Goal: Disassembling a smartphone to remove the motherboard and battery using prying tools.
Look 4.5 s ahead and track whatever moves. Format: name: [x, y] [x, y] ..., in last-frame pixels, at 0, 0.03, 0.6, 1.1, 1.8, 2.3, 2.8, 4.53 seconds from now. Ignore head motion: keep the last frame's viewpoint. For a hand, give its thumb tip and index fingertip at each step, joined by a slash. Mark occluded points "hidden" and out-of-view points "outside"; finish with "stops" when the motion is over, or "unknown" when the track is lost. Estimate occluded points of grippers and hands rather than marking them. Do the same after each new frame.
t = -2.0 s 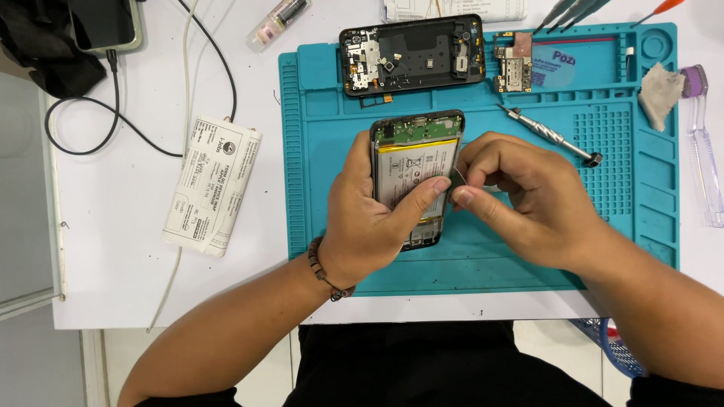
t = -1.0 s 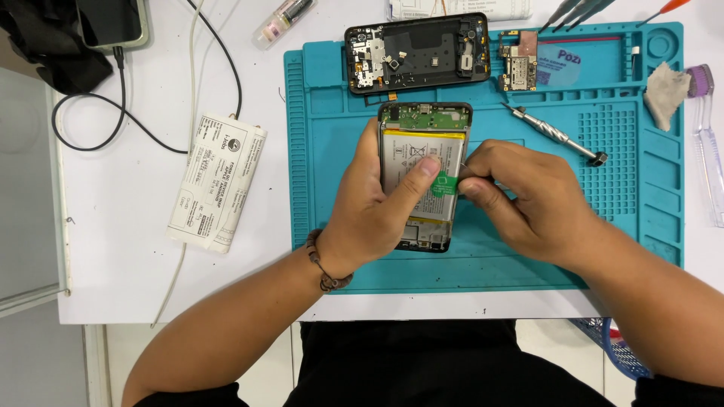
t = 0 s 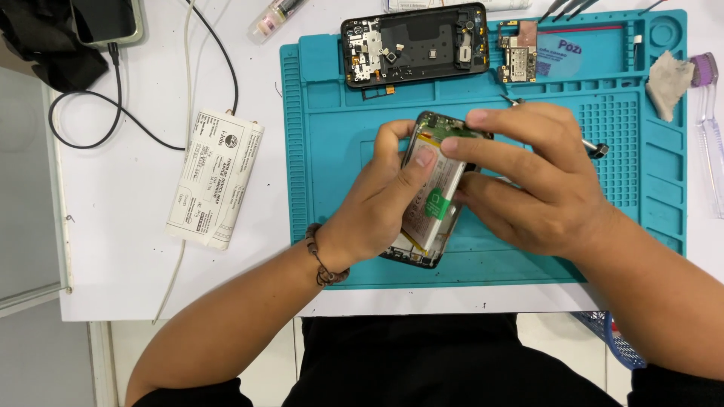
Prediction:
opened smartphone frame with orange flex cables: [432, 189] [434, 192] [439, 179] [430, 164] [410, 151] [412, 145] stops
silver phone battery with green tab: [432, 192] [432, 196] [483, 133] [503, 93] [510, 92] [519, 86] [414, 121] [409, 129]
strip of yellow tape: [414, 242] [412, 245] [423, 144] [461, 86] [461, 87] [466, 77] [397, 81] [407, 84]
left hand: [428, 152]/[430, 139] [429, 154]/[430, 144] [386, 113]/[441, 104] [412, 151]/[419, 107] [387, 142]/[397, 114] [395, 118]/[411, 98] [399, 129]/[413, 113] [399, 128]/[408, 105]
right hand: [460, 180]/[463, 183] [460, 186]/[461, 185] [507, 143]/[512, 141] [551, 93]/[546, 109] [561, 82]/[557, 104] [567, 89]/[563, 110] [469, 192]/[469, 185] [571, 310]/[650, 310]

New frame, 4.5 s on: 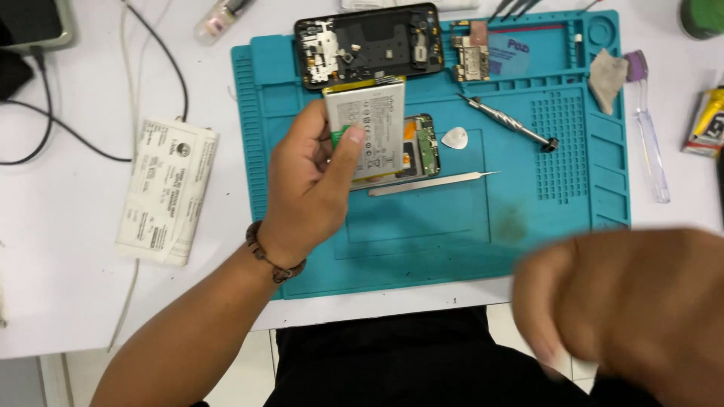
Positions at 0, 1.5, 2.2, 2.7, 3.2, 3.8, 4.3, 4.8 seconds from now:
silver phone battery with green tab: [366, 130] [394, 181] [401, 181] [411, 184] [413, 186] [416, 195] [409, 206] [404, 194]
strip of yellow tape: [362, 85] [409, 158] [412, 164] [413, 168] [415, 174] [425, 179] [414, 181] [406, 162]
left hand: [356, 130]/[365, 105] [393, 175]/[397, 162] [402, 186]/[401, 165] [408, 198]/[412, 165] [412, 201]/[416, 172] [417, 200]/[414, 180] [396, 174]/[401, 182] [372, 160]/[381, 161]
right hand: [531, 303]/[601, 297] [439, 176]/[444, 173] [434, 163]/[429, 155] [444, 168]/[427, 157] [445, 176]/[431, 164] [449, 175]/[437, 151] [440, 178]/[424, 147] [423, 190]/[423, 118]

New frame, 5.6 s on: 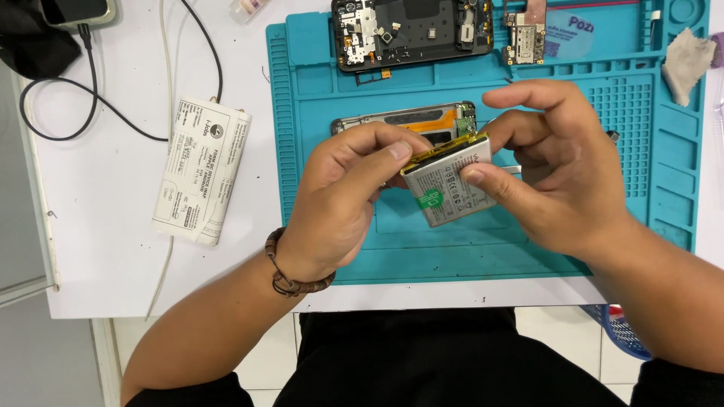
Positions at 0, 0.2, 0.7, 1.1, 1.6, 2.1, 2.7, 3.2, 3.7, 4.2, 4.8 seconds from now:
silver phone battery with green tab: [450, 181] [453, 181] [455, 179] [461, 187] [460, 188] [456, 195] [457, 191] [459, 186] [458, 187] [470, 187] [480, 190]
strip of yellow tape: [446, 149] [447, 147] [449, 146] [447, 161] [450, 161] [442, 165] [448, 153] [446, 150] [438, 153] [442, 151] [443, 166]
left hand: [401, 146]/[425, 149] [404, 147]/[424, 150] [410, 151]/[423, 146] [443, 176]/[436, 169] [441, 170]/[434, 159] [433, 173]/[422, 167] [429, 167]/[432, 152] [426, 157]/[423, 159] [413, 154]/[412, 163] [427, 164]/[424, 173] [431, 174]/[424, 193]
right hand: [474, 174]/[493, 102] [474, 172]/[499, 101] [472, 176]/[501, 103] [455, 192]/[495, 129] [453, 193]/[489, 131] [449, 196]/[474, 138] [462, 181]/[494, 119] [462, 178]/[498, 115] [461, 180]/[489, 111] [477, 165]/[501, 103] [491, 161]/[513, 106]

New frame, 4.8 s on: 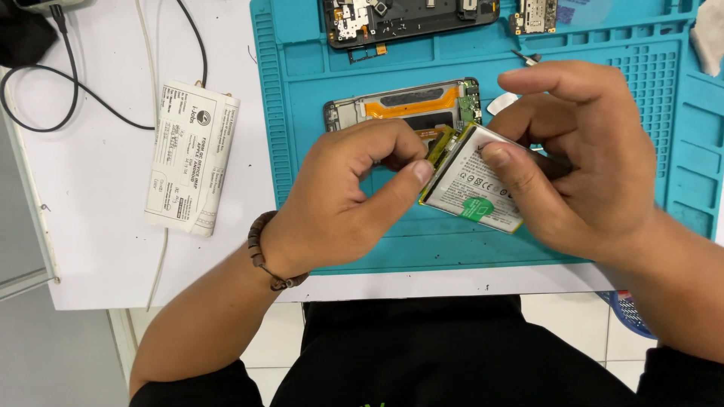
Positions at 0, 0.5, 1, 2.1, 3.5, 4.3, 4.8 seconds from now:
silver phone battery with green tab: [480, 179] [476, 170] [483, 169] [494, 196] [486, 183] [545, 207] outside
strip of yellow tape: [439, 153] [442, 155] [447, 155] [447, 197] [455, 184] hidden hidden
left hand: [425, 162]/[418, 182] [428, 169]/[422, 188] [432, 170]/[434, 182] [444, 191]/[449, 192] [450, 186]/[447, 174] [494, 198]/[489, 149] outside
right hand: [492, 145]/[518, 82] [496, 136]/[520, 78] [508, 134]/[522, 87] [498, 160]/[506, 98] [493, 151]/[499, 100] [591, 195]/[599, 147] outside

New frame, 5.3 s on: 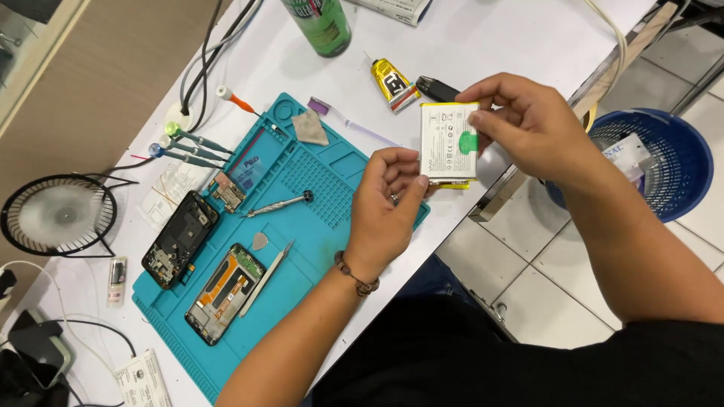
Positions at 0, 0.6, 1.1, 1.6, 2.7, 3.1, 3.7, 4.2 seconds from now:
silver phone battery with green tab: [449, 141] [429, 137] [408, 136] [406, 135] [426, 149] [414, 152] [401, 148] [399, 150]
strip of yellow tape: [450, 187] [443, 173] [432, 166] [432, 165] [455, 175] [448, 176] [436, 174] [435, 174]
off-white cable: [618, 40] [618, 40] [618, 40] [618, 40] [618, 40] [630, 63] [641, 87] hidden
left hand: [425, 178]/[416, 158] [423, 176]/[398, 145] [413, 166]/[399, 145] [413, 166]/[397, 140] [433, 176]/[419, 150] [419, 179]/[403, 148] [404, 171]/[390, 141] [403, 175]/[385, 142]
right hand: [475, 118]/[464, 104] [448, 108]/[429, 102] [460, 126]/[451, 91] [456, 128]/[445, 97] [504, 103]/[500, 81] [622, 45]/[623, 59] [635, 112]/[648, 117] [464, 171]/[455, 172]

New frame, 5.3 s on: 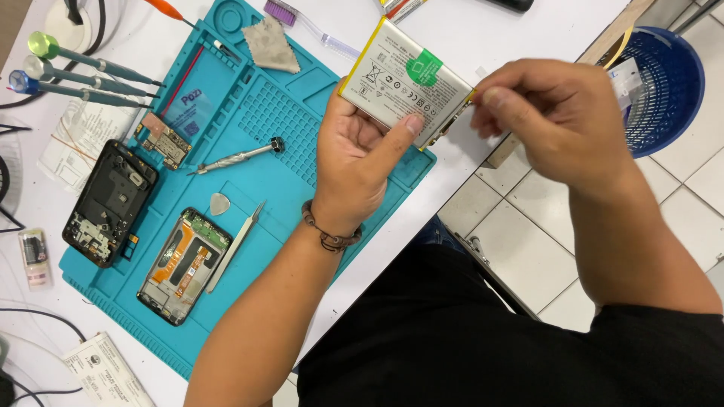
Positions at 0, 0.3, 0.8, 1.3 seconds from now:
wooden desk drawer: [594, 54] [594, 54] [580, 83] [571, 75]
right hand: [493, 85]/[476, 92] outside/[700, 25] [629, 19]/[617, 30] outside

